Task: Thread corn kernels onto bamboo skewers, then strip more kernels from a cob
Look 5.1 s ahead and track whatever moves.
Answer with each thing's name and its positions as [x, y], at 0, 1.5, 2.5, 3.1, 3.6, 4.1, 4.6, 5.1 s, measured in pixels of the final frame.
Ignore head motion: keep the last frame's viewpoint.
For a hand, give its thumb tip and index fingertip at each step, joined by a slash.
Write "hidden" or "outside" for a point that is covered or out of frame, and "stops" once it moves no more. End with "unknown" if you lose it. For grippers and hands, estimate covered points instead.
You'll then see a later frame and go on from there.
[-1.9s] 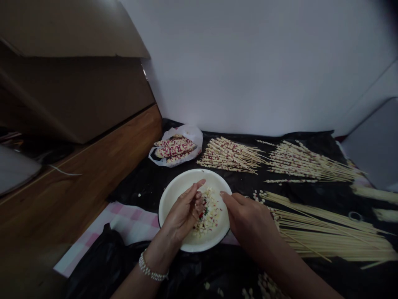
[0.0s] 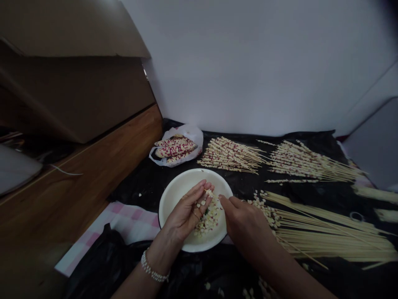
left hand: [205, 190]/[204, 181] [222, 243]/[214, 240] [202, 193]/[205, 186] [199, 190]/[198, 183] [200, 190]/[197, 184] [204, 195]/[201, 186] [203, 193]/[198, 186] [200, 191]/[197, 185]
right hand: [231, 211]/[219, 204] [232, 208]/[223, 203] [235, 205]/[224, 197] [232, 207]/[221, 198] [233, 210]/[220, 201] [232, 210]/[222, 207] stops

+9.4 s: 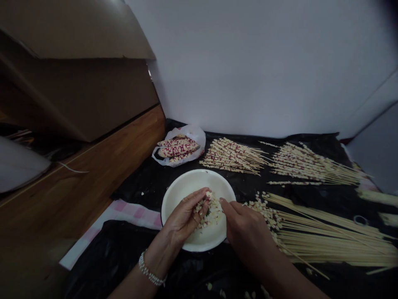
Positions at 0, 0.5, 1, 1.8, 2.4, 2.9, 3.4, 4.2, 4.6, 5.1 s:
bamboo skewer with corn kernels: [218, 199] [228, 202] [230, 204] [221, 200] [225, 196] [224, 196] [223, 195] [229, 195] [230, 194] [227, 195]
handful of corn kernels: [200, 206] [188, 200] [187, 202] [207, 207] [200, 204] [199, 205] [200, 206] [208, 203] [212, 201] [206, 202]
left hand: [206, 193]/[206, 189] [191, 185]/[191, 180] [192, 188]/[192, 182] [208, 191]/[211, 187] [204, 195]/[204, 183] [204, 193]/[204, 186] [205, 191]/[205, 188] unknown
right hand: [230, 216]/[219, 209] [234, 209]/[233, 191] [248, 215]/[239, 224] [232, 210]/[223, 201] [237, 206]/[230, 211] [235, 206]/[229, 212] [238, 208]/[228, 212] [237, 215]/[233, 211] [240, 214]/[234, 211] [237, 208]/[230, 210]

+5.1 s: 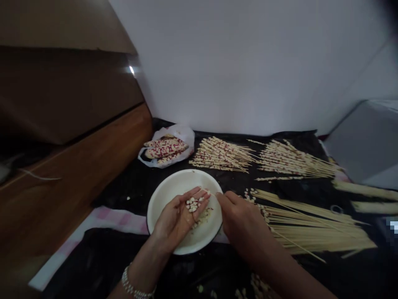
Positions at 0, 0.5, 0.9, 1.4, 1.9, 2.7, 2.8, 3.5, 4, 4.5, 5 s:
bamboo skewer with corn kernels: [214, 194] [211, 196] [209, 197] [208, 199] [209, 199] [208, 199] [207, 200] [211, 195] [209, 195] stops
handful of corn kernels: [193, 203] [190, 203] [187, 207] [187, 208] [186, 208] [189, 212] [190, 213] [189, 203] [188, 205] [186, 206] [184, 207]
left hand: [191, 195]/[199, 187] [194, 196]/[194, 187] [191, 194]/[190, 189] [192, 195]/[191, 189] [191, 193]/[190, 189] [194, 197]/[194, 194] [197, 200]/[197, 196] [194, 203]/[195, 187] [192, 194]/[193, 188] [191, 193]/[190, 189] [190, 193]/[189, 188]
right hand: [225, 207]/[217, 210] [222, 208]/[214, 211] [221, 208]/[212, 210] [222, 211]/[212, 213] [224, 213]/[212, 211] [222, 213]/[211, 212] [219, 214]/[210, 215] [222, 207]/[214, 208] [221, 208]/[213, 209] [219, 210]/[211, 212] [222, 211]/[211, 211]

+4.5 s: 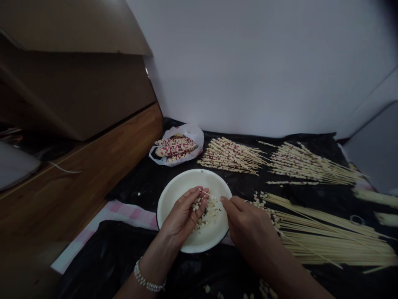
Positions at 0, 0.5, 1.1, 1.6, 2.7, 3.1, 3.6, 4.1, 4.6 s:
bamboo skewer with corn kernels: [219, 198] [219, 198] [218, 199] [217, 200] [216, 200] [227, 190] [219, 197] stops
right hand: [231, 211]/[222, 213] [234, 213]/[222, 211] [230, 213]/[220, 209] [230, 215]/[219, 213] [227, 214]/[218, 215] [240, 202]/[230, 197] [230, 211]/[220, 209] [232, 212]/[221, 211] [230, 214]/[220, 213]

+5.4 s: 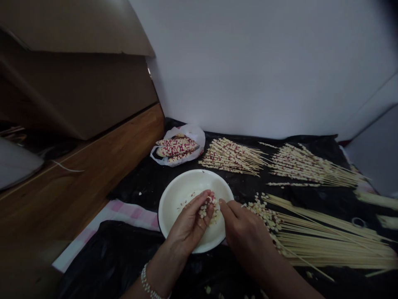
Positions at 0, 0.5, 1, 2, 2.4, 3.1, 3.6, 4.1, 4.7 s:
bamboo skewer with corn kernels: [218, 201] [222, 195] [223, 196] [221, 198] [221, 198] [220, 200] [224, 194] [223, 196] [222, 197]
handful of corn kernels: [204, 209] [204, 202] [196, 197] [198, 205] [198, 204] [200, 206] [203, 203] [200, 204] [196, 207]
left hand: [209, 195]/[208, 192] [205, 202]/[208, 188] [196, 189]/[198, 179] [204, 193]/[203, 186] [202, 191]/[201, 187] [205, 194]/[204, 189] [204, 201]/[208, 186] [204, 196]/[206, 185] [202, 193]/[203, 185]
right hand: [228, 217]/[219, 217] [232, 211]/[223, 206] [234, 209]/[224, 202] [232, 213]/[221, 206] [232, 213]/[221, 206] [231, 215]/[221, 203] [235, 210]/[224, 201] [232, 210]/[223, 199] [232, 210]/[223, 203]

